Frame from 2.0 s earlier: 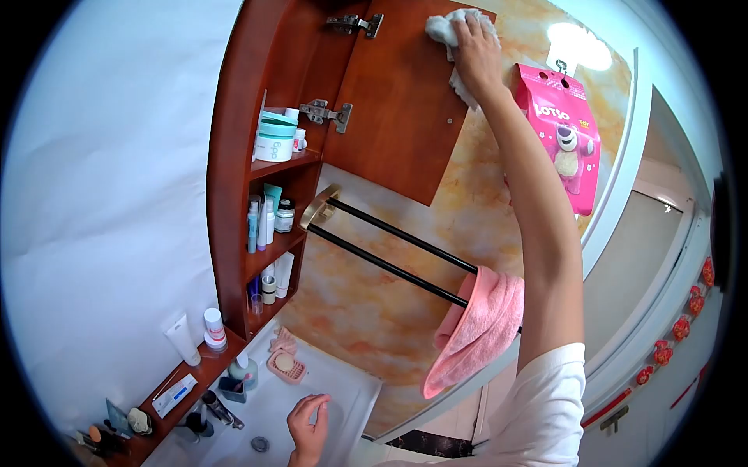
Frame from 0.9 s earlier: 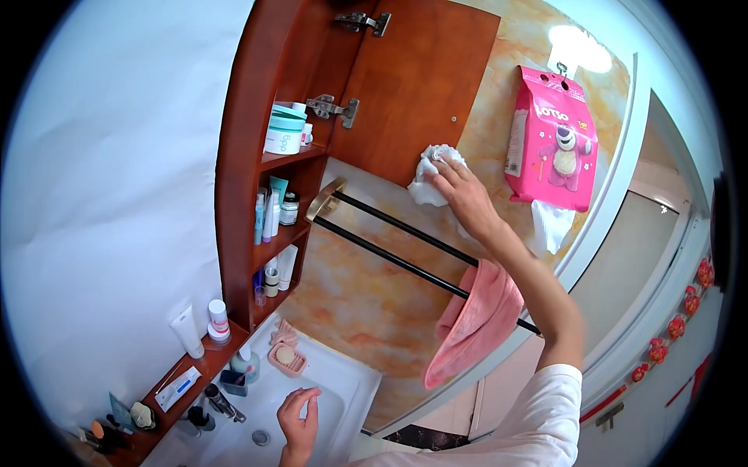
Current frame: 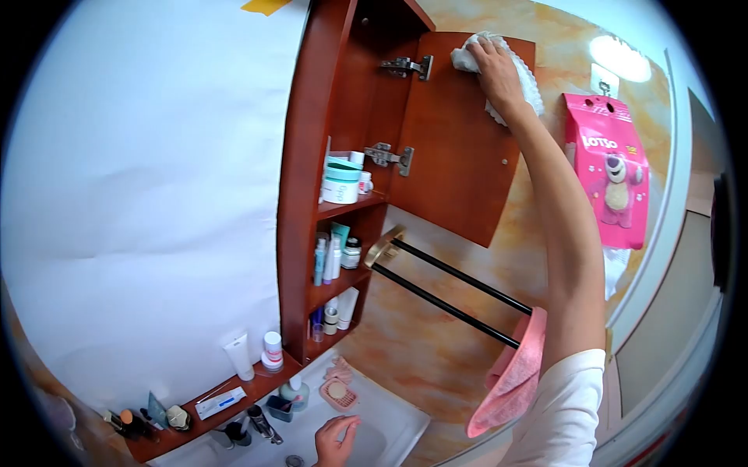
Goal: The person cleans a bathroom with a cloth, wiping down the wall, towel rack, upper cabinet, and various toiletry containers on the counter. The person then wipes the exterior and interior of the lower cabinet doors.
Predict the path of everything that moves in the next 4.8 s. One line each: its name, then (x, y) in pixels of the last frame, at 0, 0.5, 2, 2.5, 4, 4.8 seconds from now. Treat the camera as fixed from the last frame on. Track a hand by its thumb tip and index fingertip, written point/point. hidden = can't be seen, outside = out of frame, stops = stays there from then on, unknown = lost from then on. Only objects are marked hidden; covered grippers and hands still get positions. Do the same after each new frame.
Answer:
white cleaning cloth: (491, 64) (322, 59) hidden hidden (117, 453) (158, 457)
left hand: (353, 425)/(354, 418) (345, 425)/(345, 418) outside outside/(145, 444) outside/(97, 417) outside/(130, 411)
right hand: (477, 64)/(472, 46) (336, 17)/(366, 3) unknown

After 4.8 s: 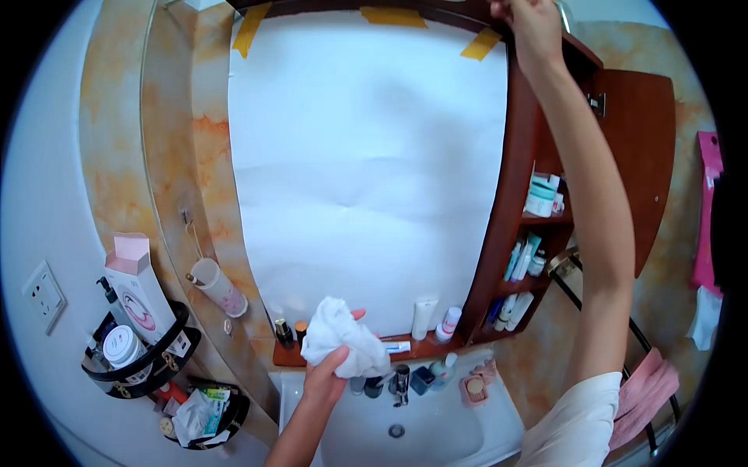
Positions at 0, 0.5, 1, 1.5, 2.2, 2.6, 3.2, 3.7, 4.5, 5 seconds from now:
white cleaning cloth: (341, 339) (320, 343) (326, 342) (354, 346) (340, 349) (344, 334) (344, 332) (344, 330) (338, 327) (334, 332)
left hand: (346, 348)/(337, 306) (324, 352)/(314, 315) (333, 354)/(326, 317) (358, 357)/(357, 324) (345, 360)/(344, 328) (350, 344)/(347, 314) unknown
right hand: outside outside outside (643, 88)/(642, 78) outside outside outside outside outside unknown

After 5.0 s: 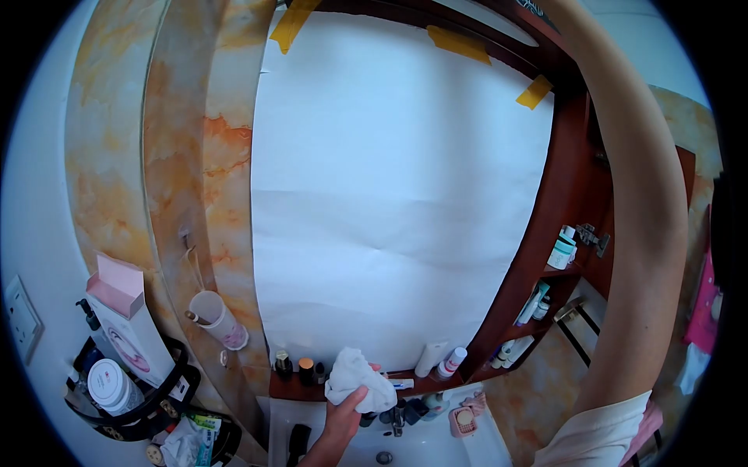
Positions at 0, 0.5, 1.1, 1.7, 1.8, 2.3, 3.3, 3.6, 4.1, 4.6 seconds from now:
white cleaning cloth: (356, 381) (351, 386) (351, 395) (391, 415) (405, 418) (410, 425) (474, 398) (508, 376) (500, 358) (469, 387)
wooden cabinet door: (687, 175) (687, 175) (687, 175) (687, 175) (687, 175) (620, 259) (571, 255) stops

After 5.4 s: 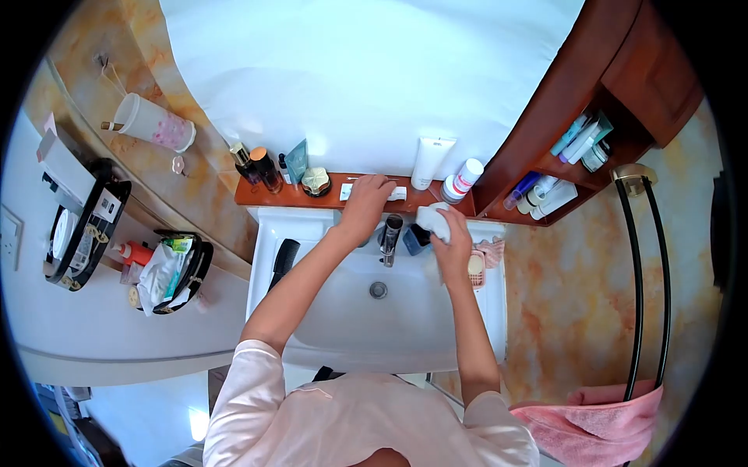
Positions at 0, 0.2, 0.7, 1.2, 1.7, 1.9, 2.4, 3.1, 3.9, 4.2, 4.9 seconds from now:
white cleaning cloth: (434, 222) (400, 222) (372, 224) (378, 201) (345, 203) (376, 197) (342, 251) (394, 215) (433, 225) (428, 217) (414, 216)
white and blue toothpaste tube: (374, 193) (367, 200) (299, 294) (301, 306) (299, 302) (300, 287) (343, 291) (328, 250) (421, 170) (408, 169) (402, 174)
left hand: (382, 201)/(391, 183) (361, 212)/(362, 189) (285, 283)/(297, 275) (291, 294)/(300, 287) (289, 291)/(298, 283) (286, 277)/(298, 266) (338, 270)/(345, 254) (334, 263)/(324, 236) (435, 173)/(419, 152) (425, 175)/(413, 160) (415, 176)/(405, 158)
right hand: (431, 238)/(438, 212) (409, 240)/(410, 213) (380, 230)/(379, 205) (377, 207)/(378, 186) (357, 211)/(355, 188) (381, 208)/(379, 186) (351, 265)/(347, 235) (395, 224)/(402, 200) (435, 242)/(442, 215) (430, 235)/(437, 208) (415, 227)/(417, 195)

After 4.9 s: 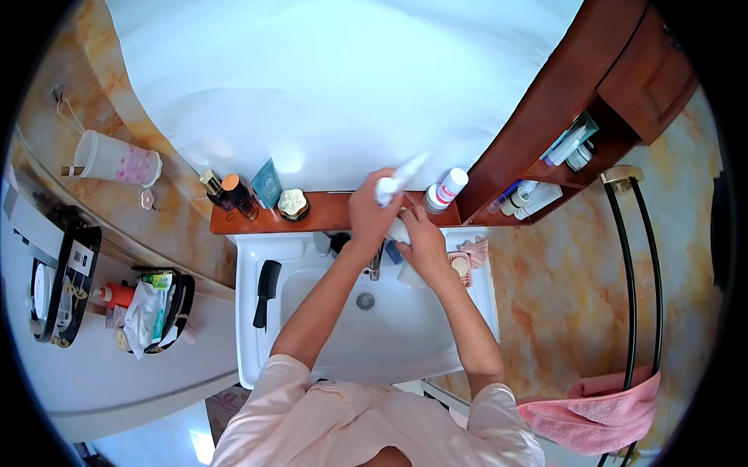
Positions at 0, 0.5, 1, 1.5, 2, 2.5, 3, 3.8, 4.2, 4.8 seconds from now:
white cleaning cloth: (400, 232) (394, 212) (408, 230) (414, 226) (488, 245) (513, 237) (496, 236) (501, 240) (383, 252) (334, 221)
white and blue toothpaste tube: (385, 191) (291, 259) (341, 211) (386, 192) (384, 197) (375, 235) (374, 215) (389, 210) (376, 208) (376, 208)
large white cleanser tube: (407, 174) (303, 226) (362, 190) (408, 174) (414, 177) stops
dark jar with gold lid: (293, 204) (293, 204) (293, 204) (293, 204) (293, 204) (293, 204) (293, 204) (293, 204) (293, 204) (302, 232)
left hand: (399, 193)/(387, 175) (319, 250)/(298, 239) (369, 210)/(355, 195) (410, 197)/(400, 179) (408, 198)/(397, 179) (381, 216)/(378, 208) (379, 202)/(361, 189) (374, 219)/(368, 204) (306, 223)/(275, 206) (308, 247)/(283, 224)
right hand: (401, 243)/(401, 210) (399, 225)/(400, 201) (411, 250)/(411, 219) (424, 245)/(424, 215) (487, 255)/(500, 232) (509, 248)/(520, 228) (502, 247)/(507, 225) (500, 247)/(507, 230) (390, 265)/(390, 235) (346, 234)/(339, 212)

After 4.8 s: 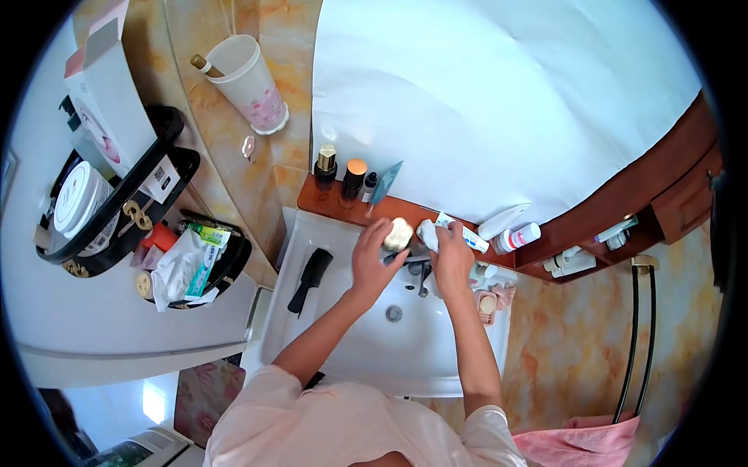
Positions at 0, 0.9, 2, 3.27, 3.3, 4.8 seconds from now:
white cleaning cloth: (429, 236) (399, 227) (432, 241) (380, 244) (368, 241) (416, 252)
dark jar with gold lid: (396, 236) (370, 238) (404, 205) stops
dark bottle with orange cap: (353, 181) (353, 181) (356, 180) (292, 245) (290, 245) (362, 182)
left hand: (403, 251)/(391, 224) (378, 255)/(365, 225) (363, 203)/(346, 173) (309, 255)/(294, 235) (307, 255)/(291, 235) (366, 195)/(353, 168)
right hand: (434, 250)/(437, 229) (411, 241)/(409, 221) (434, 253)/(439, 231) (379, 258)/(376, 235) (369, 256)/(364, 233) (417, 263)/(419, 245)

